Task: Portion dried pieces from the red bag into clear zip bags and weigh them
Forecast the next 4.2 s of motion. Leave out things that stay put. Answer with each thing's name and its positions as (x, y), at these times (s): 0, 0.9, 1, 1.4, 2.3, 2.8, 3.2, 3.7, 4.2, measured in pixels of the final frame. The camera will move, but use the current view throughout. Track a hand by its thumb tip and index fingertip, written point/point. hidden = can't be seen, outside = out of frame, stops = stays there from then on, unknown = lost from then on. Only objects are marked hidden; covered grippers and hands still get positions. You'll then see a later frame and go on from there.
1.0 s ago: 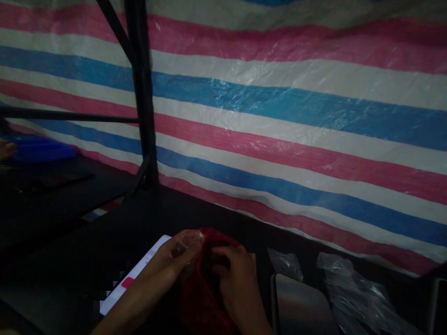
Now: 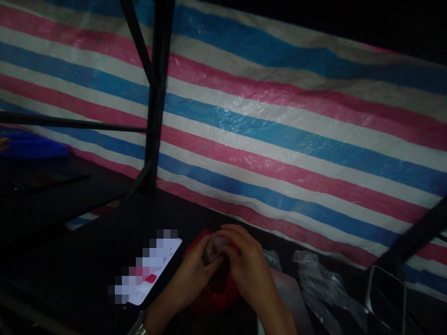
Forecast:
clear zip bag: (212, 249) (185, 241) (186, 242) (187, 252) (201, 253) (205, 256) (195, 251) (197, 254) (189, 250)
small clear plastic cup: (221, 243) (236, 257) (239, 254) (226, 261) (223, 244) (216, 247) (223, 254) hidden hidden
left hand: (222, 253)/(222, 241) (201, 229)/(195, 229) (200, 232)/(195, 231) (205, 241)/(201, 248) (216, 244)/(214, 244) (216, 245)/(217, 248) (208, 243)/(205, 245) (192, 252)/(200, 250) (182, 249)/(189, 249)
right hand: (231, 246)/(214, 232) (249, 265)/(231, 253) (251, 262)/(234, 251) (234, 268)/(221, 256) (229, 253)/(223, 236) (225, 253)/(207, 238) (228, 258)/(221, 244) (182, 214)/(186, 210) (197, 214)/(196, 213)

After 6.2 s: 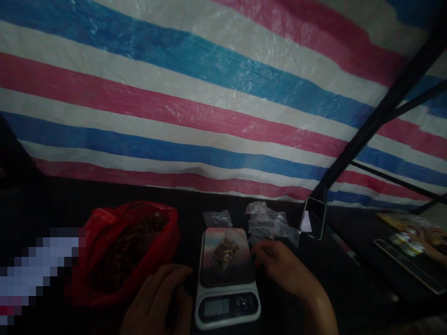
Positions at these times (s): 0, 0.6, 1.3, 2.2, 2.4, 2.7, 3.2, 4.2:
clear zip bag: (225, 252) (226, 249) (184, 234) (148, 263) (140, 261) (141, 267) (138, 279) (212, 271)
right hand: (255, 247)/(254, 263) (255, 259)/(253, 255) (248, 289)/(251, 266) (262, 311)/(256, 301) (261, 308)/(256, 298) (259, 307)/(252, 296) (256, 307)/(249, 299) (250, 296)/(243, 278)

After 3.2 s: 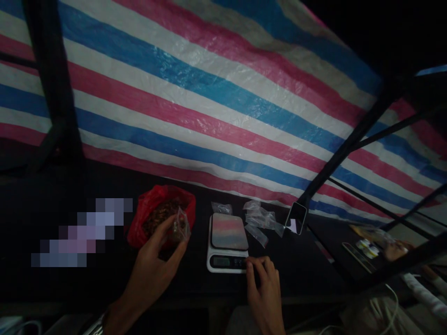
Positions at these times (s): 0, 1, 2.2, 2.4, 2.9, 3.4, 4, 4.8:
clear zip bag: (178, 229) (223, 232) (229, 226) (229, 226) (226, 225) (188, 211) (112, 228) (125, 224)
left hand: (186, 235)/(178, 216) (223, 236)/(223, 215) (193, 241)/(202, 232) (197, 241)/(207, 233) (227, 226)/(223, 214) (187, 216)/(189, 207) (125, 221)/(120, 207) (134, 216)/(138, 210)
right hand: (248, 262)/(242, 262) (245, 252)/(241, 243) (275, 256)/(266, 257) (273, 261)/(265, 261) (272, 267)/(264, 268) (220, 242)/(215, 244) (173, 220)/(168, 217) (166, 216)/(159, 214)

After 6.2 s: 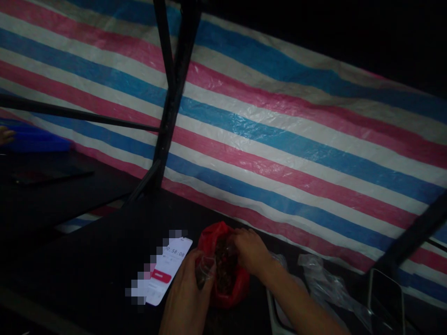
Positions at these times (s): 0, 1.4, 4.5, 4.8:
clear zip bag: (205, 269) (213, 268) (287, 294) (255, 290)
left hand: (211, 263)/(204, 252) (223, 262)/(216, 251) unknown
right hand: (240, 251)/(229, 248) (235, 260)/(219, 251) (298, 276)/(295, 283) (270, 268)/(265, 259)

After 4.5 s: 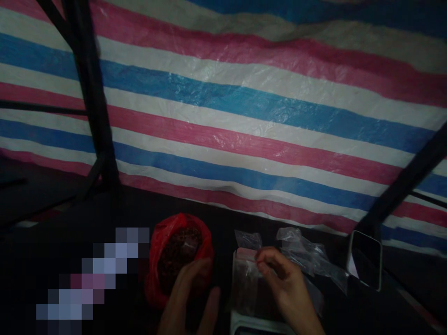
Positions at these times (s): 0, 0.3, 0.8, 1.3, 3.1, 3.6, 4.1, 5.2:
clear zip bag: (248, 279) (209, 282) (203, 280) (206, 280) (236, 229) (243, 234) stops
clear zip bag: hidden hidden hidden hidden hidden hidden (260, 241) (144, 290)
right hand: (257, 260)/(256, 267) (215, 260)/(219, 247) (208, 255)/(214, 244) (213, 254)/(219, 251) (247, 218)/(249, 213) (277, 242)/(271, 239) (274, 236)/(259, 220) (188, 249)/(184, 242)

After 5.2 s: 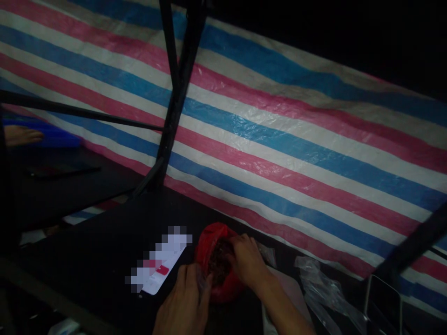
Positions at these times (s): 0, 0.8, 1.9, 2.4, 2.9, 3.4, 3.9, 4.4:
small clear plastic cup: (225, 249) (225, 259) (232, 249) (221, 256) (228, 252) (212, 260) (219, 257) (225, 255)
clear zip bag: (202, 279) (198, 271) (204, 270) (195, 269) (199, 265) (201, 267) (198, 267) (194, 266)
left hand: (205, 273)/(207, 278) (212, 256)/(208, 261) (214, 265)/(211, 264) (207, 256)/(207, 262) (209, 258)/(206, 259) (209, 263)/(209, 265) (205, 260)/(204, 267) (207, 254)/(204, 258)
right hand: (230, 254)/(224, 247) (227, 266)/(213, 256) (236, 259)/(218, 254) (223, 262)/(210, 252) (227, 263)/(215, 249) (223, 268)/(202, 265) (233, 252)/(219, 245) (223, 263)/(210, 252)

